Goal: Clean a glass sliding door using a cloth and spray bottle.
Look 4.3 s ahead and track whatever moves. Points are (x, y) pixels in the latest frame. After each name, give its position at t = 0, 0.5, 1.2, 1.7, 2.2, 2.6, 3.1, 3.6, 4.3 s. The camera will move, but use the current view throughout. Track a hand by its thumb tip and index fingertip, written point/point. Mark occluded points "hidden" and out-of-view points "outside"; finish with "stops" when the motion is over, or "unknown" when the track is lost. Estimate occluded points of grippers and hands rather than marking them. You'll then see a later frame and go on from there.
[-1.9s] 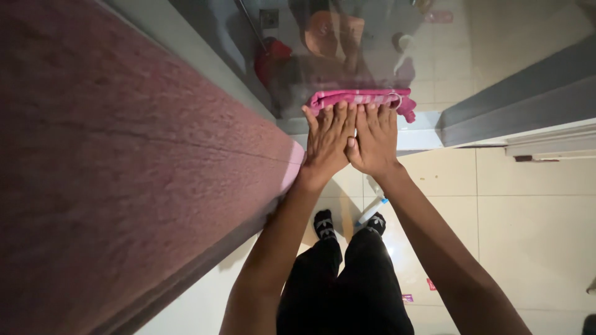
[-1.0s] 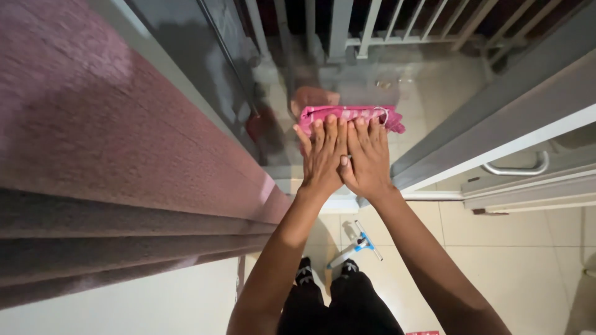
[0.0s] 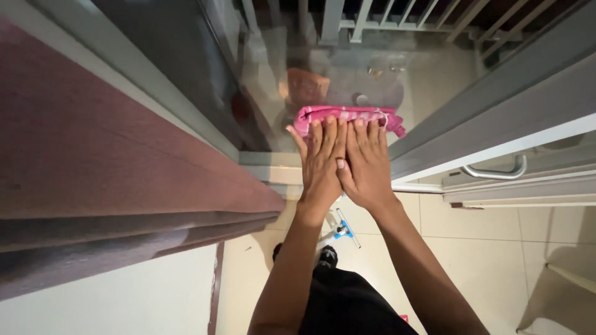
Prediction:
pink checked cloth: (347, 119) (343, 131) (339, 143) (338, 152) (335, 149) (348, 140) (359, 125) (358, 123) (353, 142)
left hand: (346, 152)/(342, 121) (339, 161)/(338, 132) (335, 169)/(332, 143) (334, 176)/(332, 153) (343, 178)/(334, 148) (352, 170)/(348, 137) (354, 151)/(375, 127) (348, 144)/(382, 129) (347, 162)/(381, 151)
right hand: (341, 160)/(350, 125) (335, 169)/(344, 137) (330, 176)/(339, 149) (332, 182)/(339, 156) (333, 179)/(343, 151) (344, 171)/(357, 141) (355, 162)/(381, 131) (342, 153)/(390, 132) (341, 162)/(387, 150)

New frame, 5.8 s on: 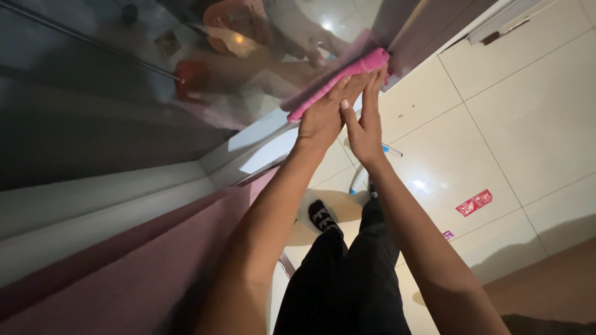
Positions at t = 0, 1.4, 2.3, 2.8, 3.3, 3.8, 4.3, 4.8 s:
pink checked cloth: (340, 82) (334, 91) (335, 92) (331, 95) (331, 100) (328, 105) (327, 110) (317, 118)
left hand: (344, 92)/(368, 73) (341, 132)/(355, 94) (345, 128)/(355, 92) (338, 128)/(348, 98) (342, 131)/(348, 99) (342, 135)/(343, 107) (343, 137)/(347, 113) (328, 139)/(333, 121)
right hand: (345, 102)/(374, 68) (338, 105)/(358, 76) (338, 106)/(357, 72) (333, 110)/(352, 76) (334, 115)/(353, 85) (331, 118)/(347, 90) (329, 125)/(342, 99) (325, 133)/(333, 107)

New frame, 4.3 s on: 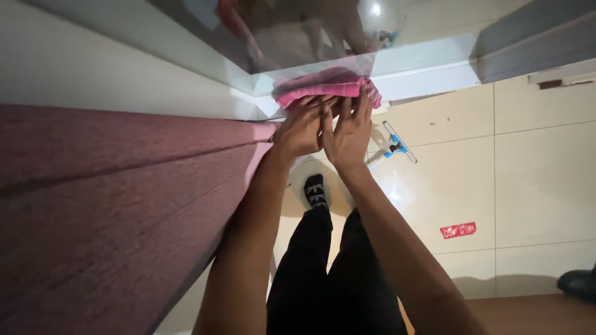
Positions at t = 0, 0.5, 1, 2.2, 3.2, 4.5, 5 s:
pink checked cloth: (328, 91) (315, 96) (301, 89) (285, 82) (284, 77) (324, 150) (322, 88)
left hand: (334, 126)/(348, 102) (319, 123)/(331, 106) (303, 122)/(295, 90) (301, 114)/(291, 80) (298, 98)/(293, 77) (309, 145)/(319, 130) (318, 86)/(322, 58)
right hand: (325, 108)/(348, 85) (317, 115)/(336, 91) (315, 121)/(310, 85) (309, 117)/(298, 80) (304, 104)/(296, 83) (336, 165)/(356, 125) (358, 87)/(400, 52)

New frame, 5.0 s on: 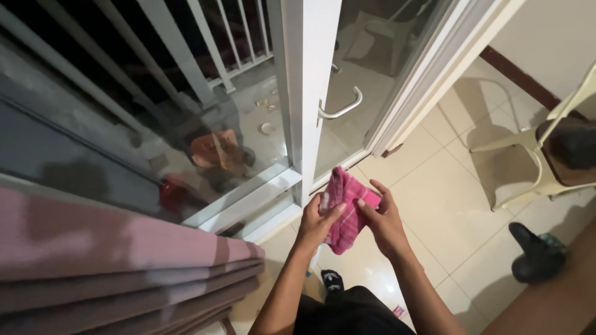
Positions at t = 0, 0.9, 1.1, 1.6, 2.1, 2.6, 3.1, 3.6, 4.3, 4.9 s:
pink checked cloth: (346, 209) (342, 192) (335, 189) (335, 194) (338, 207) (339, 204) (339, 212) (336, 219) (345, 226) (347, 235)
left hand: (346, 208)/(341, 198) (328, 195)/(331, 191) (321, 195)/(323, 189) (326, 201)/(326, 192) (327, 215)/(328, 208) (328, 210)/(330, 205) (324, 217)/(326, 210) (324, 224)/(326, 218) (332, 234)/(332, 229) (335, 241)/(333, 233)
right hand: (361, 203)/(370, 184) (373, 200)/(373, 185) (358, 209)/(369, 181) (362, 214)/(372, 190) (363, 228)/(370, 206) (364, 230)/(373, 209) (364, 238)/(371, 225) (360, 243)/(364, 236) (366, 246)/(369, 241) (368, 255)/(370, 249)

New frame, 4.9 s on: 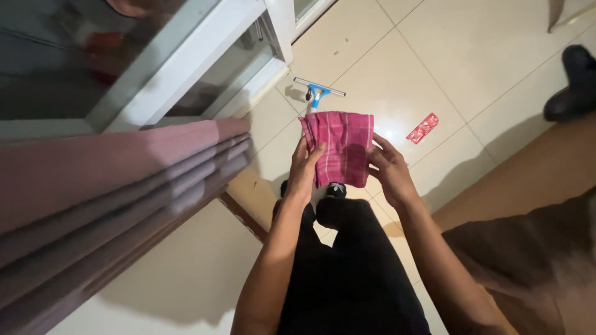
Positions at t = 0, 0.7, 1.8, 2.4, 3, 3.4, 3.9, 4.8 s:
pink checked cloth: (339, 148) (333, 128) (336, 140) (351, 143) stops
clear spray bottle with black trigger: (310, 97) (310, 97) (310, 97) (335, 141) (379, 162) (407, 172) (455, 267) hidden
left hand: (323, 144)/(320, 128) (324, 130)/(321, 117) (334, 140)/(320, 126) (319, 133)/(300, 114) (337, 123)/(330, 119) (354, 124)/(337, 104) (365, 136)/(355, 120) (463, 240)/(423, 158)
right hand: (368, 149)/(370, 135) (357, 130)/(358, 119) (346, 140)/(352, 132) (338, 138)/(337, 119) (334, 148)/(338, 116) (331, 154)/(335, 120) (332, 163)/(339, 136) (359, 226)/(384, 160)

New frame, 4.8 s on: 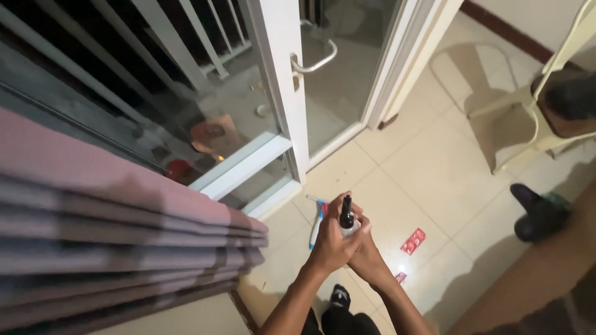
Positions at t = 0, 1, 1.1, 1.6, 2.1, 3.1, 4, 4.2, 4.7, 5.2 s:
clear spray bottle with black trigger: (348, 223) (292, 175) (285, 169) (226, 120) (194, 51) (176, 40) (162, 39) (164, 31) (164, 20) (165, 22)
left hand: (367, 227)/(349, 194) (307, 169)/(282, 139) (302, 161)/(276, 136) (228, 102)/(199, 76) (199, 31)/outside (172, 12)/outside (157, 15)/outside (161, 8)/outside outside (161, 1)/outside
right hand: (334, 243)/(346, 213) (287, 209)/(294, 161) (281, 203)/(288, 154) (226, 170)/(239, 113) (193, 100)/(194, 60) (178, 86)/(172, 34) (171, 89)/(161, 30) (171, 83)/(162, 26) (170, 76)/(160, 36) (168, 78)/(161, 43)

